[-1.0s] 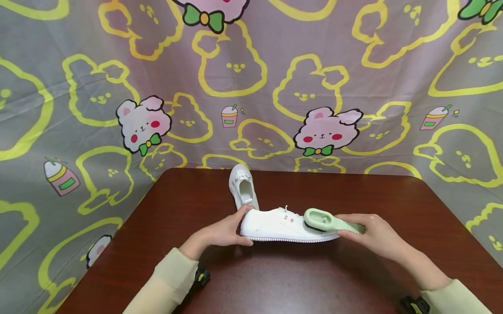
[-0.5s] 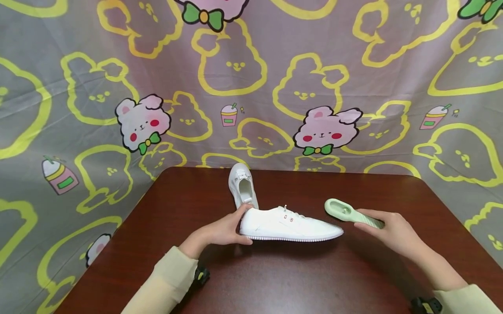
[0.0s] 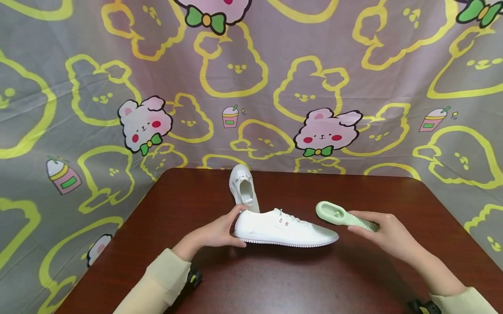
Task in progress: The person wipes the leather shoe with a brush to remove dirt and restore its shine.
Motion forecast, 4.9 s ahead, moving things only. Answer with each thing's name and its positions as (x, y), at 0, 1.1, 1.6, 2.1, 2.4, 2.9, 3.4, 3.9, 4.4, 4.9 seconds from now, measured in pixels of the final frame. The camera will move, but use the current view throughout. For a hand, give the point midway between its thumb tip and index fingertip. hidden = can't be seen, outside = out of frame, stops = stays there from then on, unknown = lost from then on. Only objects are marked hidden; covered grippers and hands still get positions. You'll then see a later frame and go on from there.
white leather shoe: (283, 230) (277, 240) (282, 241) (283, 248) stops
light green shoe brush: (344, 217) (343, 222) (342, 222) (345, 222) (346, 223) (344, 225) (327, 249) (345, 239) (330, 259) (364, 245)
left hand: (247, 228) (237, 233) (242, 231) (242, 238) (243, 233) stops
right hand: (349, 222) (347, 227) (346, 226) (349, 227) (350, 228) (348, 230) (331, 253) (349, 245) (334, 263) (368, 250)

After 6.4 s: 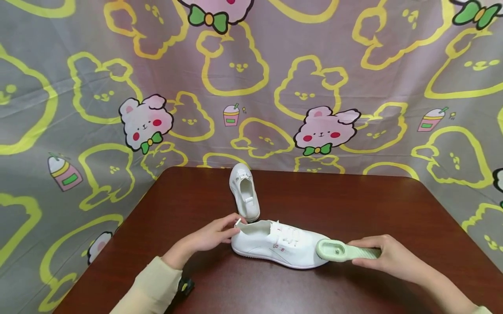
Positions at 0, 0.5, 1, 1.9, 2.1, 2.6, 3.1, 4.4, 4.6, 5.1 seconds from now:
light green shoe brush: (345, 251) (360, 240) (341, 246) (327, 241) (331, 236) (347, 235) (361, 239) (326, 226) (325, 225) (345, 222)
right hand: (352, 254) (365, 244) (347, 249) (332, 244) (336, 241) (352, 240) (364, 243) (331, 230) (329, 230) (350, 227)

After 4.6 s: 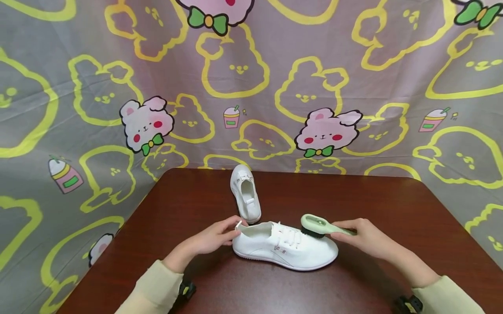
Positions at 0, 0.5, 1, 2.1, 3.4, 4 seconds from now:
white leather shoe: (284, 247) (284, 246) (284, 245) (284, 246) (284, 233) (283, 234)
light green shoe brush: (326, 227) (346, 224) (354, 226) (355, 229) (373, 224) (370, 223)
right hand: (330, 232) (351, 229) (359, 232) (361, 235) (381, 230) (377, 230)

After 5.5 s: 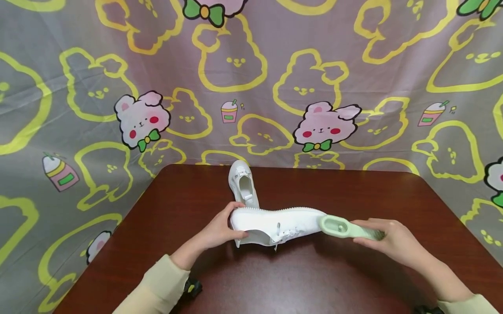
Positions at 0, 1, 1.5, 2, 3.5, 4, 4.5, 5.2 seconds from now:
light green shoe brush: (349, 229) (346, 227) (341, 226) (340, 223) (332, 222) (336, 212) (323, 230) (332, 221)
right hand: (353, 233) (350, 231) (345, 230) (344, 227) (336, 226) (340, 218) (329, 234) (337, 225)

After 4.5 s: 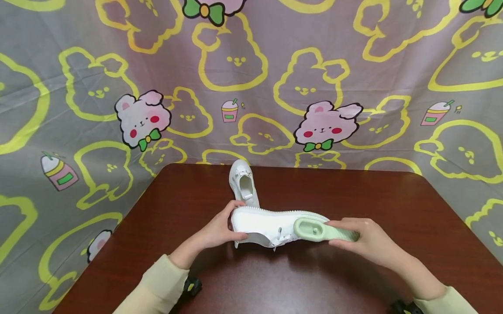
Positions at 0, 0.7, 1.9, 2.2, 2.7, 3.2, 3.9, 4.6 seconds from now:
light green shoe brush: (324, 231) (333, 221) (312, 233) (326, 211) (308, 233) (321, 211) (310, 223) (304, 225)
right hand: (329, 234) (338, 226) (318, 236) (329, 217) (313, 236) (325, 216) (314, 226) (309, 229)

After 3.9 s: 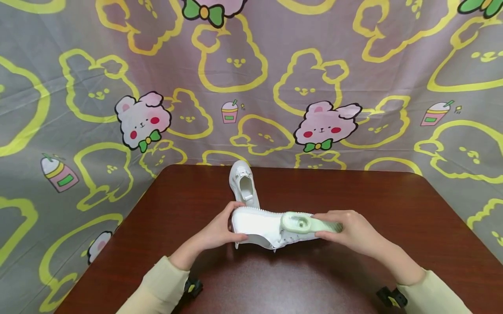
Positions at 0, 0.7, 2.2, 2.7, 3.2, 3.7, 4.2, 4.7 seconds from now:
light green shoe brush: (310, 224) (304, 226) (307, 209) (289, 233) (297, 210) (290, 224) (293, 214) (291, 220)
right hand: (314, 227) (309, 230) (310, 213) (296, 235) (304, 217) (295, 229) (299, 219) (296, 225)

